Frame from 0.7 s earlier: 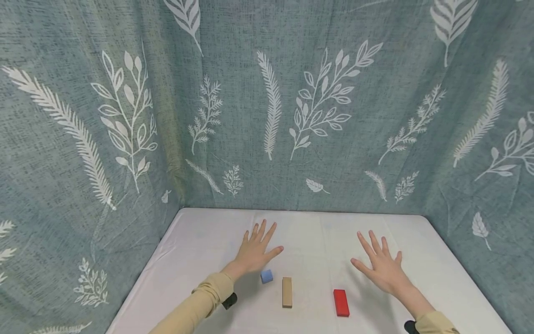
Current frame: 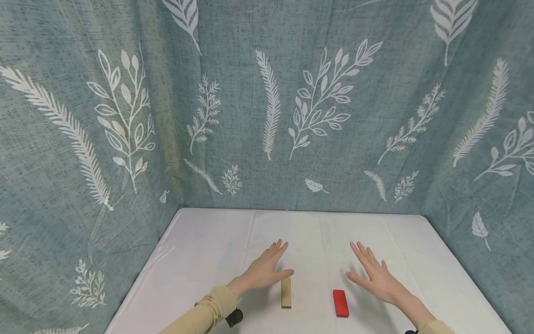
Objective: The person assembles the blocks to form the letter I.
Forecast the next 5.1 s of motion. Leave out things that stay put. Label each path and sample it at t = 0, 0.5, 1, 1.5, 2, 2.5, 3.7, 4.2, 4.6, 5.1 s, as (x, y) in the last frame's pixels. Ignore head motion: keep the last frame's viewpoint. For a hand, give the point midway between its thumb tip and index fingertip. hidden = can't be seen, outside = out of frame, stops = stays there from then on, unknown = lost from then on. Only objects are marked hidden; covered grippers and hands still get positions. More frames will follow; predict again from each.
red rectangular block: (340, 302) (340, 302) (340, 302) (340, 302) (340, 302) (339, 302) (340, 302) (340, 299) (338, 292) (337, 285)
natural wood rectangular block: (286, 292) (286, 292) (286, 292) (286, 292) (286, 292) (286, 292) (286, 292) (287, 290) (290, 278) (291, 267)
left hand: (280, 252) (283, 264) (281, 275) (279, 281) (277, 284) (275, 287) (275, 287) (276, 286) (279, 275) (280, 264)
right hand: (335, 254) (333, 261) (329, 273) (327, 286) (324, 295) (326, 299) (327, 298) (326, 296) (325, 287) (324, 280)

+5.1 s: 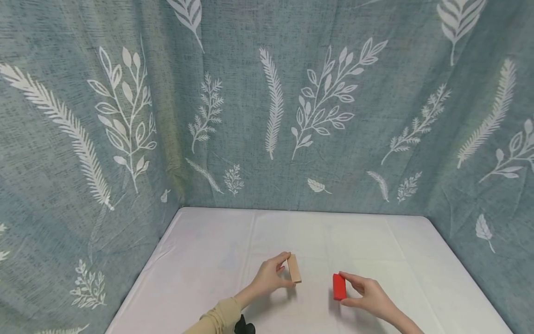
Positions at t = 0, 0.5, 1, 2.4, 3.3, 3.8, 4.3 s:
red rectangular block: (340, 287) (332, 290) (327, 294) (320, 313) (319, 318) stops
right hand: (326, 282) (319, 284) (314, 288) (307, 308) (306, 313) stops

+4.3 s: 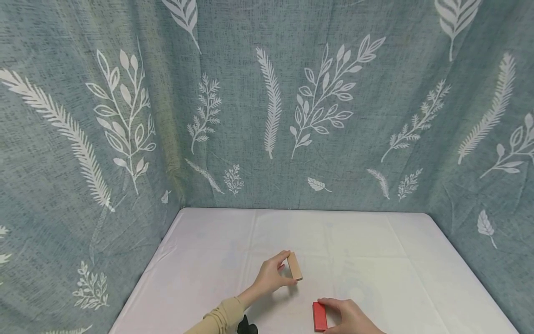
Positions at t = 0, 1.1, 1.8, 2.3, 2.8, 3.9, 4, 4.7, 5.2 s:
natural wood rectangular block: (295, 266) (294, 270) (293, 259) (296, 250) (300, 249) (314, 265) (314, 266) (316, 273) (316, 280)
left hand: (283, 264) (282, 267) (282, 257) (284, 247) (288, 246) (302, 262) (302, 263) (304, 270) (304, 275)

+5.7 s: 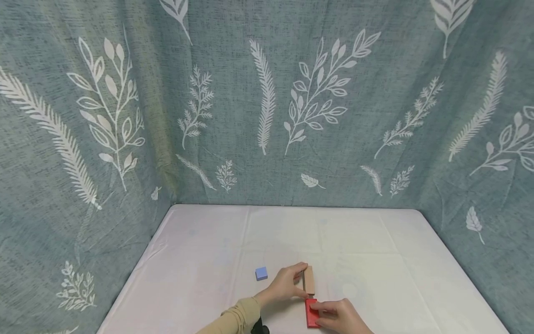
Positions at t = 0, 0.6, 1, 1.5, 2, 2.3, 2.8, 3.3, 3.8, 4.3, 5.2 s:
right hand: (301, 309) (300, 309) (301, 309) (301, 309) (301, 309) (301, 310) (301, 310) (299, 300) stops

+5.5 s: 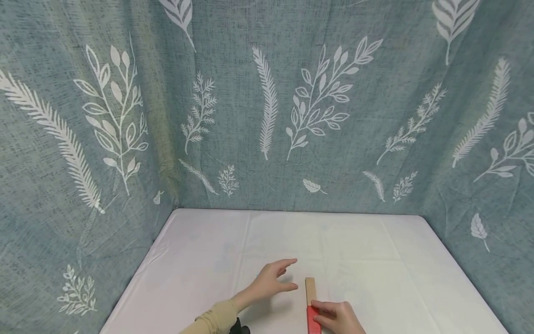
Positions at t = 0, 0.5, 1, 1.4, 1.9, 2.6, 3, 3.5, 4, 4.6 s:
small blue cube: (263, 279) (263, 279) (263, 279) (263, 279) (263, 279) (263, 279) (263, 279) (262, 279) (263, 279) (263, 266)
left hand: (287, 268) (267, 257) (253, 265) (251, 274) (251, 276) (251, 277) (251, 278) (251, 278) (251, 277) (250, 264)

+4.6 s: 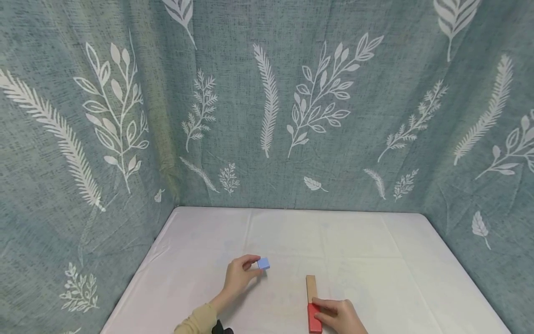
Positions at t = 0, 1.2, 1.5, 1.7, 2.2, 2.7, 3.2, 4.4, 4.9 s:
small blue cube: (264, 263) (279, 235) (284, 232) (287, 233) (295, 231) (301, 233) (304, 236) (308, 250) (309, 256)
left hand: (251, 262) (266, 233) (272, 230) (275, 231) (282, 229) (288, 231) (291, 234) (294, 247) (296, 254)

